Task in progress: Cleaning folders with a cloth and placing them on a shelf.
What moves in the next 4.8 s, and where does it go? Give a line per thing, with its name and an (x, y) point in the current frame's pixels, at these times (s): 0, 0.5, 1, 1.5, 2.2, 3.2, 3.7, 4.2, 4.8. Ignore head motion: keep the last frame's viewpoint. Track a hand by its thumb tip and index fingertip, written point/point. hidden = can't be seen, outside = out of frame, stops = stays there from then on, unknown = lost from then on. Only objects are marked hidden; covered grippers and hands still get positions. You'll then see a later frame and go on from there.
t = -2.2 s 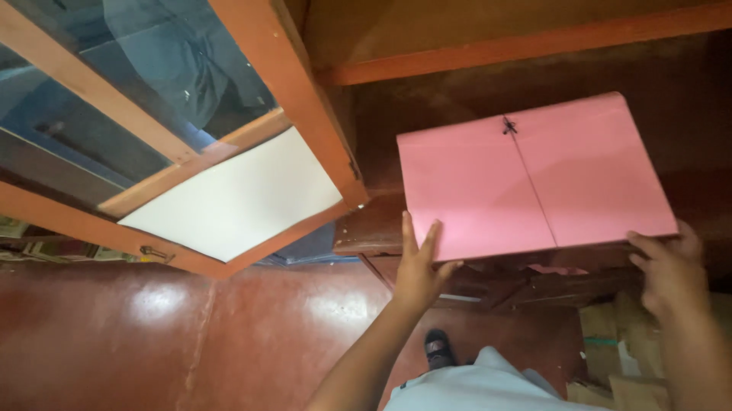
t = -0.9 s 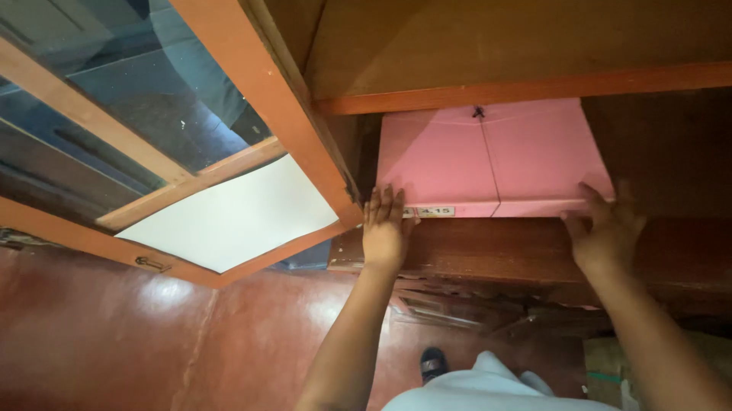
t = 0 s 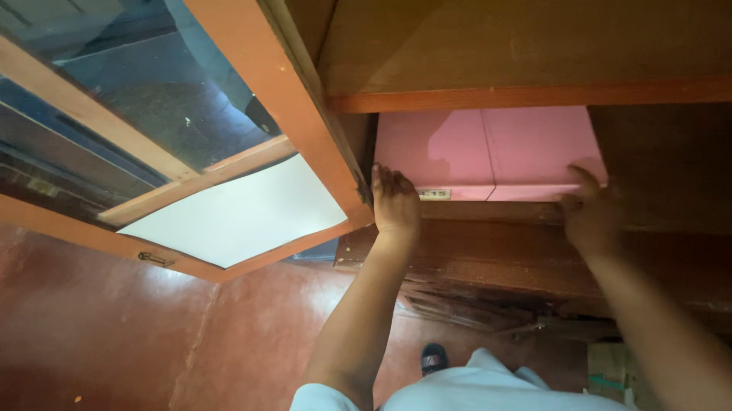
pink tied folder with number labels: (486, 147) (484, 147) (481, 150) (610, 187) stops
left hand: (406, 190)/(391, 176) (406, 193)/(392, 176) (401, 183)/(391, 174) (418, 200)/(417, 175) (640, 337)/(699, 321) unknown
right hand: (566, 200)/(572, 172) (559, 198)/(567, 167) (550, 195)/(562, 165) (538, 205)/(571, 168) (668, 337)/(696, 303) unknown

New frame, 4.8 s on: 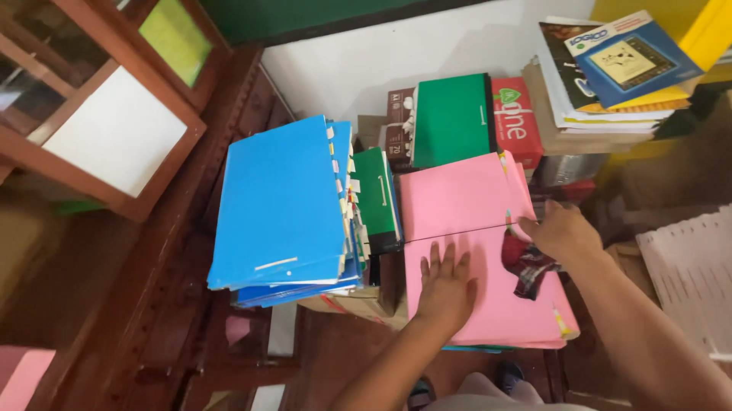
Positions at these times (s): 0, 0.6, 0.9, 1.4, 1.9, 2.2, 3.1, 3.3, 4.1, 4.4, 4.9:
pink tied folder with yellow papers showing: (480, 242) (480, 242) (483, 245) (480, 245) (477, 234) (469, 231) (470, 237) (469, 236) (477, 239) stops
red and black plaid cloth: (528, 263) (540, 261) (560, 253) (554, 262) (562, 286) (549, 294) (555, 298) (555, 295) (561, 298) (560, 300) (554, 302)
left hand: (474, 284)/(464, 255) (502, 264)/(469, 241) (505, 257)/(470, 238) (527, 273)/(522, 257) (528, 268)/(523, 240) (522, 266)/(524, 237) (517, 249)/(519, 242) (523, 242)/(518, 240) (534, 242)/(533, 241) (532, 247)/(529, 246) (532, 244)/(525, 243)
right hand: (523, 223)/(547, 216) (517, 228)/(540, 214) (538, 213)/(544, 212) (543, 210)/(546, 206) (531, 256)/(546, 224) (536, 254)/(532, 235) (538, 253)/(534, 232) (537, 255)/(534, 233) (544, 255)/(540, 237) (544, 256)/(539, 238) (541, 256)/(534, 238)

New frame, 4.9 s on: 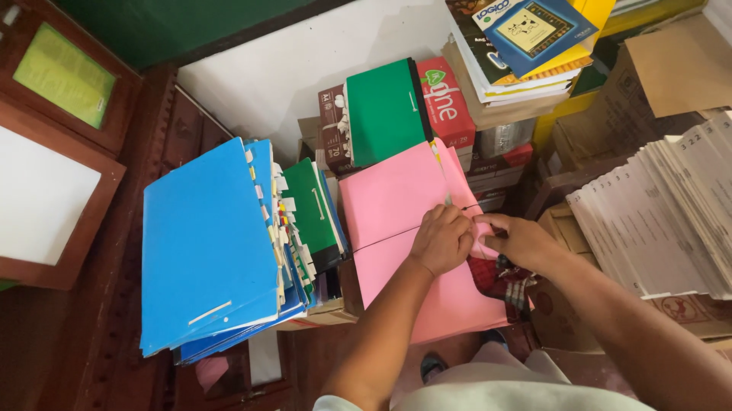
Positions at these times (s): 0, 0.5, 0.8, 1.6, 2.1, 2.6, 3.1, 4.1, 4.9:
red and black plaid cloth: (503, 284) (492, 268) (481, 248) (479, 246) (483, 241) (420, 209) (371, 199) (406, 172) (387, 300)
left hand: (471, 233)/(465, 233) (435, 211)/(416, 186) (450, 202)/(414, 187) (437, 197)/(442, 177) (410, 224)/(400, 204) (409, 264)/(377, 241) (406, 263)/(374, 239) (409, 265)/(376, 238) (333, 322)/(348, 298)
right hand: (484, 241)/(477, 222) (471, 227)/(471, 222) (456, 206)/(472, 191) (457, 206)/(464, 183) (459, 203)/(459, 193) (419, 230)/(408, 210) (364, 219)/(356, 206) (429, 178)/(403, 176) (383, 342)/(370, 322)

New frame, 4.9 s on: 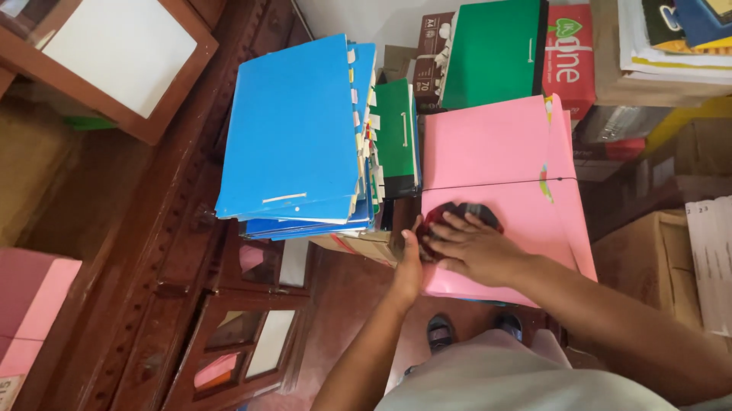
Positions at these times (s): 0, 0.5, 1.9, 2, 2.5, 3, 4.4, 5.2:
red and black plaid cloth: (460, 226) (538, 246) (475, 241) (465, 218) (489, 173) (450, 142) (510, 194) (519, 145)
left hand: (403, 230)/(417, 214) (436, 249)/(416, 222) (417, 234)/(411, 214) (416, 233)/(411, 213) (429, 235)/(412, 216) (435, 239)/(408, 222) (448, 249)/(437, 223) (501, 180)/(489, 159)
right hand: (446, 264)/(434, 244) (536, 278)/(523, 247) (472, 273)/(449, 255) (461, 249)/(441, 233) (506, 193)/(481, 180) (442, 168)/(431, 155) (507, 226)/(486, 207) (520, 171)/(526, 144)

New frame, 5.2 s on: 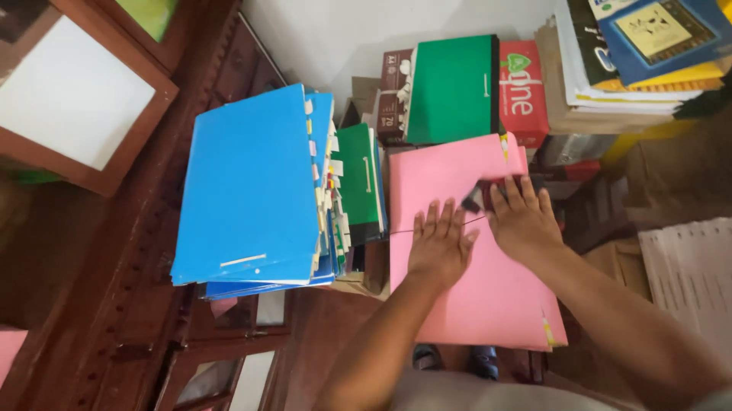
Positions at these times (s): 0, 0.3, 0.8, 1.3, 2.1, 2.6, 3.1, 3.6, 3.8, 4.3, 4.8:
red and black plaid cloth: (489, 195) (474, 175) (415, 179) (482, 201) (440, 312) (467, 244) (277, 244) (272, 232) (267, 242) stops
left hand: (474, 232)/(461, 207) (475, 231)/(458, 207) (474, 229)/(454, 212) (425, 192)/(424, 181) (438, 238)/(436, 218) (421, 294)/(416, 266) (241, 336)/(218, 300) (265, 286)/(243, 254) (340, 322)/(308, 277) (424, 298)/(386, 271) (428, 296)/(387, 281)
right hand: (492, 216)/(496, 188) (467, 198)/(450, 180) (405, 200)/(394, 190) (473, 227)/(460, 209) (442, 349)/(420, 322) (485, 261)/(474, 238) (283, 272)/(272, 271) (285, 266)/(257, 239) (366, 271)/(351, 230) (522, 293)/(556, 258) (521, 307)/(554, 262)

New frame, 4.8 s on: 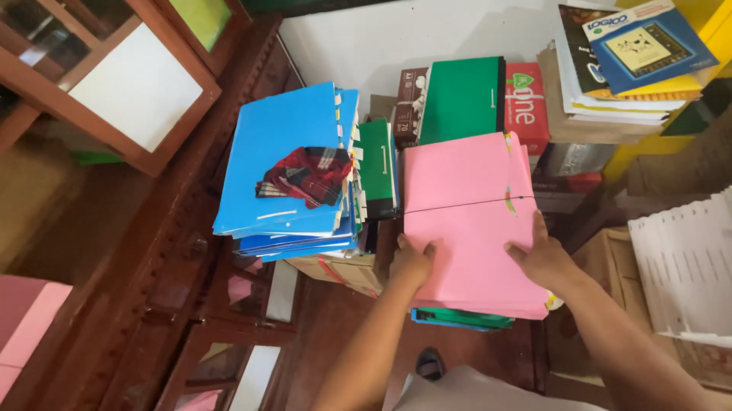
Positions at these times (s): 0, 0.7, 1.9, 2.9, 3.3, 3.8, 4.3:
pink tied folder with yellow papers showing: (475, 221) (478, 255) (446, 285) outside outside (1, 409) outside
left hand: (432, 247)/(397, 240) (436, 282)/(411, 296) outside outside outside outside outside
right hand: (513, 252)/(543, 217) (548, 287)/(547, 285) (546, 402)/(542, 363) outside outside outside/(7, 387) outside

